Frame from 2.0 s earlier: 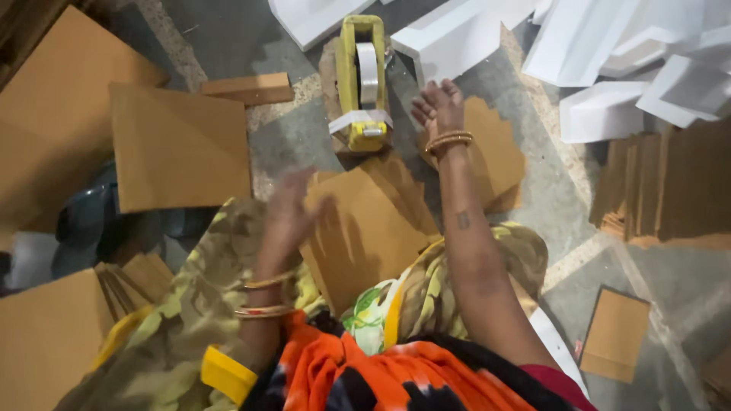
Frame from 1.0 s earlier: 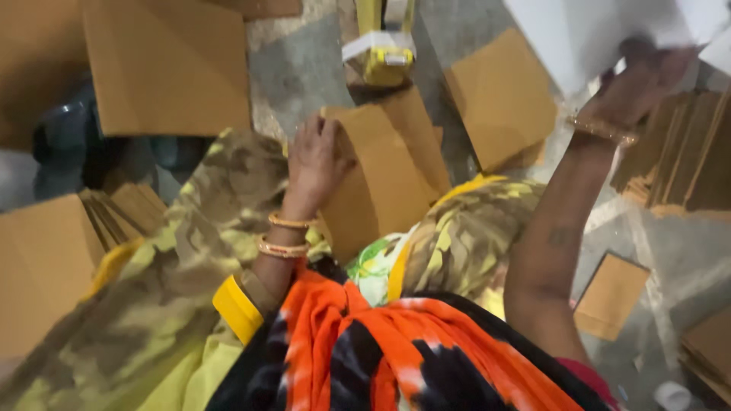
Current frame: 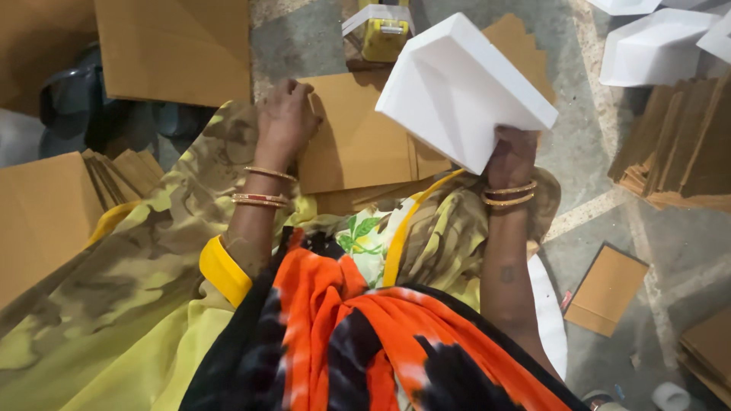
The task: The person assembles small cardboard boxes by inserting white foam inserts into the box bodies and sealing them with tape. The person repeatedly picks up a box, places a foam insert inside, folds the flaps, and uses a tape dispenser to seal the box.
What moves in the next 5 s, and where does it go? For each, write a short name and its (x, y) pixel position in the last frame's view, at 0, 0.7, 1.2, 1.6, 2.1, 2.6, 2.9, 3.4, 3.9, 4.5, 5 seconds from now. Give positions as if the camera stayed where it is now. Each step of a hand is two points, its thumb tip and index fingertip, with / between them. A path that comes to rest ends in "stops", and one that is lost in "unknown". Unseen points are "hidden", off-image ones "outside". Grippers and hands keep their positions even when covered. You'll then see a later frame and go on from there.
white foam corner insert: (463, 91) (456, 90) (484, 78) (558, 71) (512, 72) (400, 177) (405, 180) (397, 160) (383, 157) (387, 128) (389, 127)
large brown cardboard sheet: (363, 131) (365, 144) (372, 145) (394, 145) (397, 139) (390, 116) (395, 126) hidden hidden hidden hidden
small creased cardboard sheet: (520, 55) (520, 55) (520, 55) (520, 55) (520, 55) (520, 55) (520, 55) (520, 55) (520, 55) (509, 63) (500, 73)
left hand: (317, 115)/(309, 88) (323, 139)/(308, 95) (331, 136)/(318, 115) (359, 212)/(366, 164) (374, 144)/(369, 85) (357, 129)/(359, 89) (393, 132)/(373, 109) (370, 148)/(385, 128) (379, 147)/(379, 117) (378, 122)/(363, 101) (381, 123)/(370, 86)
right hand: (503, 133)/(515, 109) (496, 130)/(505, 107) (514, 130)/(521, 115) (544, 133)/(538, 122) (526, 128)/(531, 113) (444, 140)/(441, 132) (442, 145)/(443, 131) (422, 137)/(441, 94) (398, 135)/(414, 105) (465, 121)/(489, 85) (504, 97)/(505, 82)

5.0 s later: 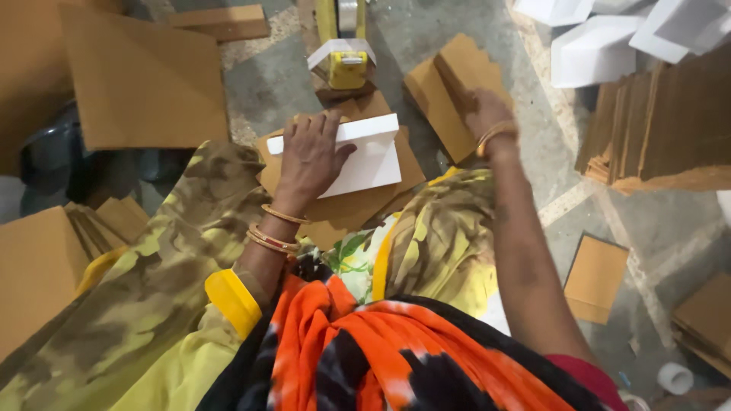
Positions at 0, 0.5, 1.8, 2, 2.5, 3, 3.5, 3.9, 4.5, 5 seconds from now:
white foam corner insert: (360, 152) (291, 181) (347, 131) (345, 132) (334, 124) (330, 116) (336, 117) (332, 114) (333, 123) (348, 151)
small creased cardboard sheet: (459, 89) (327, 171) (334, 171) (333, 173) (319, 150) (308, 148) (324, 155) (310, 145) (302, 142) (325, 187)
left hand: (353, 148)/(337, 115) (335, 133)/(332, 121) (343, 153)/(333, 128) (330, 144)/(330, 124) (318, 130)/(321, 111) (318, 124)/(319, 109) (323, 125)/(322, 112) (315, 128)/(320, 111) (322, 133)/(325, 114) (333, 159)/(338, 138)
right hand: (469, 109)/(468, 94) (381, 189)/(365, 161) (373, 142)/(378, 105) (376, 140)/(380, 117) (388, 113)/(373, 92) (365, 111)/(364, 114) (371, 132)/(382, 127) (376, 111)/(382, 69) (356, 96)/(366, 46) (372, 127)/(368, 103)

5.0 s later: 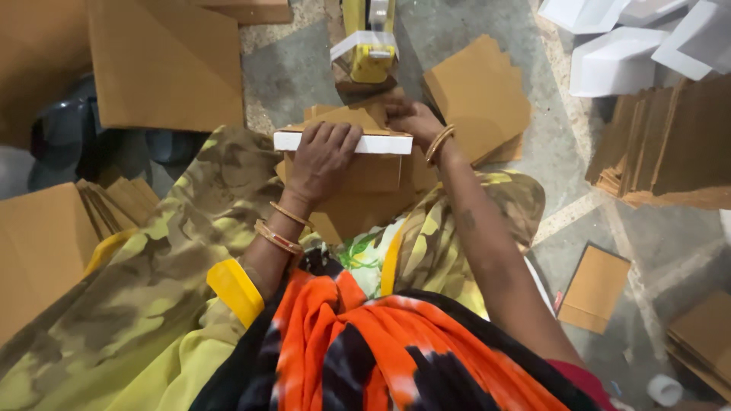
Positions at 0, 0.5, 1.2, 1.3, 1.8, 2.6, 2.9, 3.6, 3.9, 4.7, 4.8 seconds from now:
white foam corner insert: (365, 144) (358, 133) (377, 130) (375, 125) (406, 121) (404, 120) (405, 120) (407, 110) (398, 113) (396, 139) (396, 142)
small creased cardboard sheet: (368, 174) (362, 171) (377, 169) (382, 164) (418, 155) (421, 156) (420, 155) (414, 141) (387, 155) (391, 172) (391, 175)
left hand: (350, 151)/(356, 130) (340, 140)/(349, 122) (326, 144)/(333, 123) (331, 139)/(339, 116) (360, 135)/(363, 112) (352, 134)/(362, 118) (376, 126)/(370, 118) (377, 124)/(371, 99) (364, 136)/(361, 113) (361, 151)/(364, 123) (361, 157)/(364, 134)
right hand: (388, 122)/(386, 97) (395, 149)/(397, 124) (389, 45)/(386, 51) (387, 72)/(386, 72) (366, 151)/(361, 146) (364, 151)/(360, 147) (365, 150)/(361, 150) (377, 149)/(382, 138) (411, 111)/(421, 77) (374, 109)/(385, 57) (371, 115)/(380, 76)

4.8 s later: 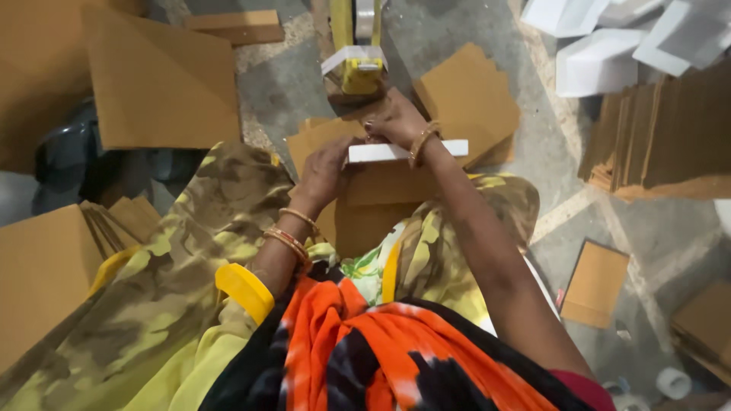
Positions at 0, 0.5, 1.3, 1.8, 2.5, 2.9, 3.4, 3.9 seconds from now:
left hand: (360, 167)/(362, 145) (360, 163)/(355, 149) (369, 165)/(365, 124) (356, 171)/(355, 143) (266, 94)/(282, 78) (348, 122)/(337, 95) (60, 157)/(28, 141) outside
right hand: (368, 124)/(376, 86) (369, 142)/(377, 123) (397, 169)/(390, 142) (394, 168)/(385, 136) (456, 142)/(471, 120) (404, 154)/(408, 130) (388, 177)/(384, 153) (390, 206)/(376, 161)

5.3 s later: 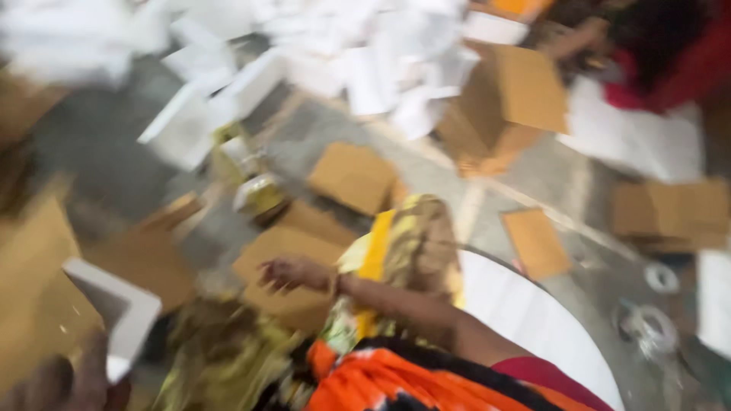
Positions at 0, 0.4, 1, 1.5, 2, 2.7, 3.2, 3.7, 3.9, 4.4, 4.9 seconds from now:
white foam corner insert: hidden (169, 309) (198, 331) (201, 360) (198, 364) (199, 291) (197, 274) (188, 287) (186, 299) (191, 290) (192, 288)
large brown cardboard sheet: hidden (134, 310) (169, 309) (185, 354) hidden hidden hidden hidden hidden hidden hidden
small creased cardboard sheet: hidden (173, 337) (229, 366) (240, 363) (243, 370) (224, 316) (171, 297) (206, 318) (219, 328) (219, 311) (221, 309)
right hand: (269, 270)/(256, 267) (259, 264)/(226, 285) (253, 328)/(226, 303) (244, 304)/(221, 283) (236, 309)/(223, 274) (238, 277)/(233, 264) (235, 307)/(228, 271) (230, 283)/(199, 269) (218, 293)/(186, 283) (228, 301)/(218, 237) (233, 286)/(214, 251)

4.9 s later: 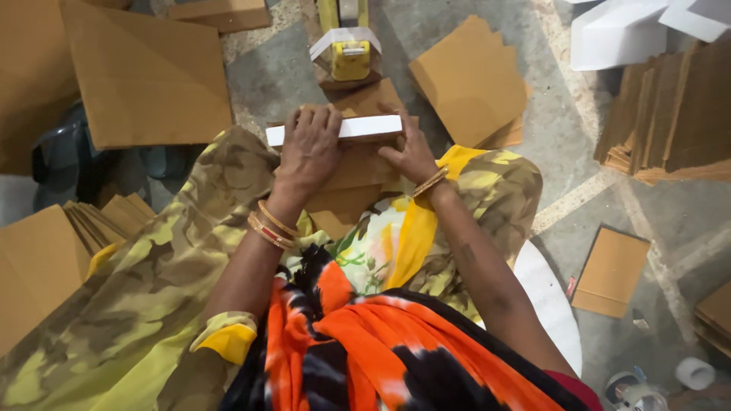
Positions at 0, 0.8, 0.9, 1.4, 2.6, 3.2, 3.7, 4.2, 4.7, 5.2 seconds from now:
white foam corner insert: (348, 128) (354, 129) (352, 127) (349, 125) (349, 128) (343, 116) (343, 107) (341, 110) (341, 113) (364, 161)
small creased cardboard sheet: (358, 164) (364, 160) (363, 160) (360, 160) (357, 163) (355, 150) (350, 153) (354, 150) (352, 151) (370, 190)
small creased cardboard sheet: (469, 82) (471, 75) (469, 74) (439, 60) (477, 49) stops
left hand: (338, 136)/(337, 111) (337, 134)/(340, 117) (337, 135)/(340, 117) (339, 137)/(339, 118) (341, 141)/(340, 116) (326, 127)/(334, 107) (338, 124)/(327, 106) (338, 131)/(326, 105) (336, 134)/(328, 111) (353, 165)/(356, 149)
right hand: (378, 151)/(384, 106) (460, 111)/(467, 86) (465, 104)/(471, 85) (444, 129)/(442, 99) (447, 93)/(460, 62) (380, 81)/(378, 85) (379, 125)/(382, 123) (399, 116)/(393, 80) (359, 87)/(362, 36) (394, 146)/(389, 106)

